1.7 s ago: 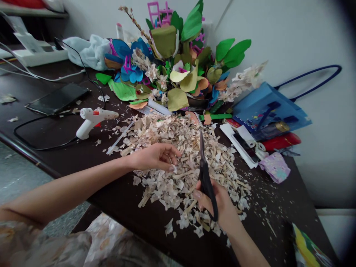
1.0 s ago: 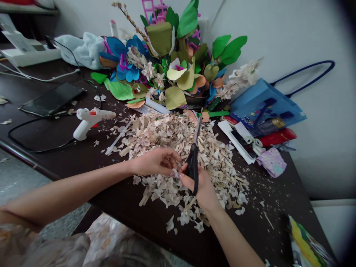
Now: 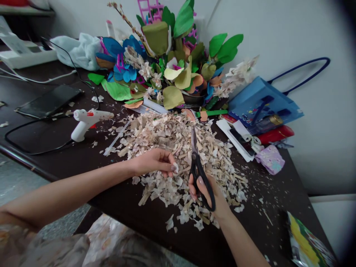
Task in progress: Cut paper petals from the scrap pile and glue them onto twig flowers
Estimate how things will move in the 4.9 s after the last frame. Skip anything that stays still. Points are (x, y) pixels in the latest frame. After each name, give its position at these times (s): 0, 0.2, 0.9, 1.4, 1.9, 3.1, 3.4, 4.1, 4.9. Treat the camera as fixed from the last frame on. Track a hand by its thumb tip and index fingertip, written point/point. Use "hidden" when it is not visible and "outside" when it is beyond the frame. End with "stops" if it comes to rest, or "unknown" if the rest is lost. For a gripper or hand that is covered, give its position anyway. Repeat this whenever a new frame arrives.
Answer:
black-handled scissors: (197, 163) (197, 177) (216, 198) (213, 199) (212, 197) (209, 170) (209, 170) (209, 170) hidden
small pale paper petal: (176, 168) (176, 166) (172, 177) (170, 181) (169, 182) (177, 160) (175, 154) (159, 147) (120, 110)
left hand: (178, 169)/(174, 170) (178, 169)/(175, 168) (172, 179)/(170, 177) (169, 185)/(168, 182) (168, 186)/(167, 183) (178, 161)/(175, 161) (178, 154)/(175, 158) (154, 145)/(154, 150) (85, 127)/(88, 124)
right hand: (194, 176)/(191, 185) (198, 193)/(200, 198) (215, 214)/(227, 214) (220, 220)/(226, 217) (215, 217)/(224, 213) (178, 161)/(177, 165) (178, 156)/(180, 163) (161, 145)/(165, 154) (118, 108)/(127, 117)

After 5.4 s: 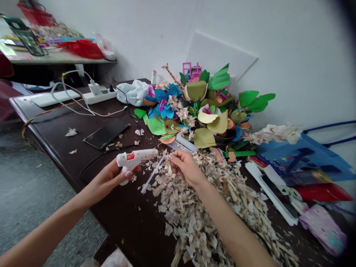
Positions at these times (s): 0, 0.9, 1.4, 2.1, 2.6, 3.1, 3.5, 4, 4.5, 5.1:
small pale paper petal: (168, 156) (167, 158) (168, 159) (188, 165) (196, 163) (211, 170) (240, 196) (275, 229) (247, 213) (234, 209)
white hot glue gun: (132, 159) (134, 164) (135, 165) (140, 159) (149, 172) stops
thin twig with pale paper flowers: (184, 132) (184, 132) (184, 132) (184, 132) (184, 132) (186, 126) (209, 139) (241, 179) (235, 179) (231, 180)
left hand: (131, 172)/(136, 164) (131, 177)/(135, 171) (131, 179)/(134, 172) (139, 169)/(137, 160) (158, 123)/(163, 118) (171, 118)/(168, 120) (185, 155)/(177, 157) (216, 204)/(214, 209) (210, 202)/(207, 208) (207, 202)/(203, 206)
right hand: (169, 155)/(172, 161) (168, 157)/(171, 162) (169, 159)/(172, 164) (190, 163)/(193, 170) (198, 163)/(202, 172) (217, 169)/(219, 179) (245, 196)/(246, 208) (285, 238)/(283, 248) (258, 221)/(252, 227) (252, 213)/(244, 218)

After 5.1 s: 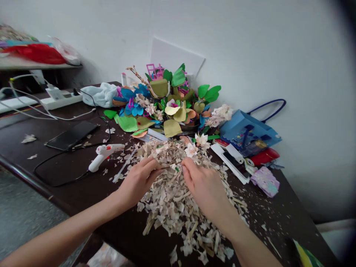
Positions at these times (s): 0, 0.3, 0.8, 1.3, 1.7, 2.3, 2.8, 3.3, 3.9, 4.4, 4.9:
left hand: (161, 170)/(159, 175) (161, 171)/(160, 175) (160, 171)/(160, 175) (160, 172)/(160, 177) (159, 172)/(157, 177) (160, 174)/(160, 178) (159, 176)/(158, 181) (159, 175)/(158, 180) (158, 178)/(158, 181) (161, 176)/(158, 182) (162, 179)/(159, 184)
right hand: (188, 167)/(185, 173) (187, 169)/(184, 174) (181, 169)/(181, 173) (180, 169)/(178, 173) (190, 170)/(185, 169) (180, 170)/(176, 171) (180, 172)/(178, 170) (178, 172)/(175, 172) (178, 171)/(175, 175) (184, 180)/(177, 168) (181, 179)/(174, 165)

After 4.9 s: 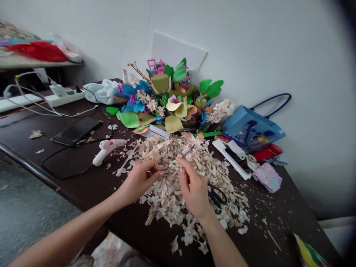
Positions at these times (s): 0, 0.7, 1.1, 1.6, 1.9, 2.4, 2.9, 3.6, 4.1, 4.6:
small pale paper petal: (174, 164) (175, 167) (175, 170) (176, 171) (175, 171) (171, 164) hidden hidden hidden hidden
thin twig with pale paper flowers: (185, 153) (186, 155) (186, 156) (186, 157) (186, 157) (183, 158) (145, 110) (145, 119) stops
left hand: (163, 172)/(160, 177) (161, 172)/(159, 177) (160, 173)/(159, 178) (161, 175)/(159, 179) (161, 175)/(159, 179) (160, 172)/(157, 178) (123, 126)/(118, 128) (125, 126)/(122, 127) (120, 126)/(118, 123) unknown
right hand: (182, 172)/(175, 159) (184, 176)/(180, 165) (180, 171)/(175, 170) (181, 171)/(176, 173) (181, 171)/(177, 175) (190, 179)/(185, 174) (193, 190)/(188, 187) (191, 185)/(188, 184) (193, 183)/(189, 184) (199, 180)/(189, 182)

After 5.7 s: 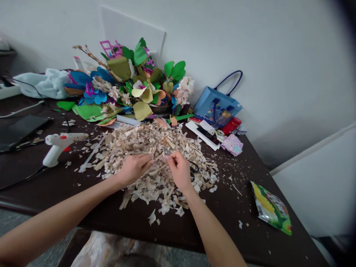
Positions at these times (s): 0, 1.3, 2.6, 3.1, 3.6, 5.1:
green and yellow snack bag: (271, 208) (270, 206) (266, 205) (266, 205) (264, 205) (253, 181)
left hand: (153, 160)/(147, 168) (153, 160)/(155, 157) (154, 162)/(155, 161) stops
right hand: (168, 156)/(170, 163) (290, 219)/(284, 213) (276, 210)/(272, 200) (276, 209)/(273, 200) (274, 208)/(270, 201) unknown

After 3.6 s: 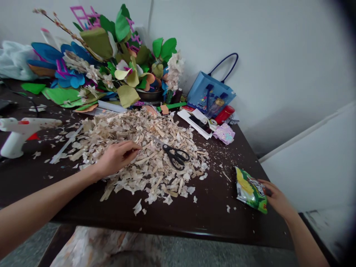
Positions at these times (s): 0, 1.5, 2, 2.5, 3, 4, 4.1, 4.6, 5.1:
black-handled scissors: (170, 151) (170, 151) (167, 146) (168, 149) (191, 130) (197, 131) (197, 131) (195, 132) (193, 132)
green and yellow snack bag: (251, 190) (241, 167) stops
left hand: (137, 151)/(140, 151) (135, 150)/(139, 150) (140, 162)/(142, 164) (140, 164)/(142, 166) (138, 159)/(139, 161) (141, 114)/(142, 119) unknown

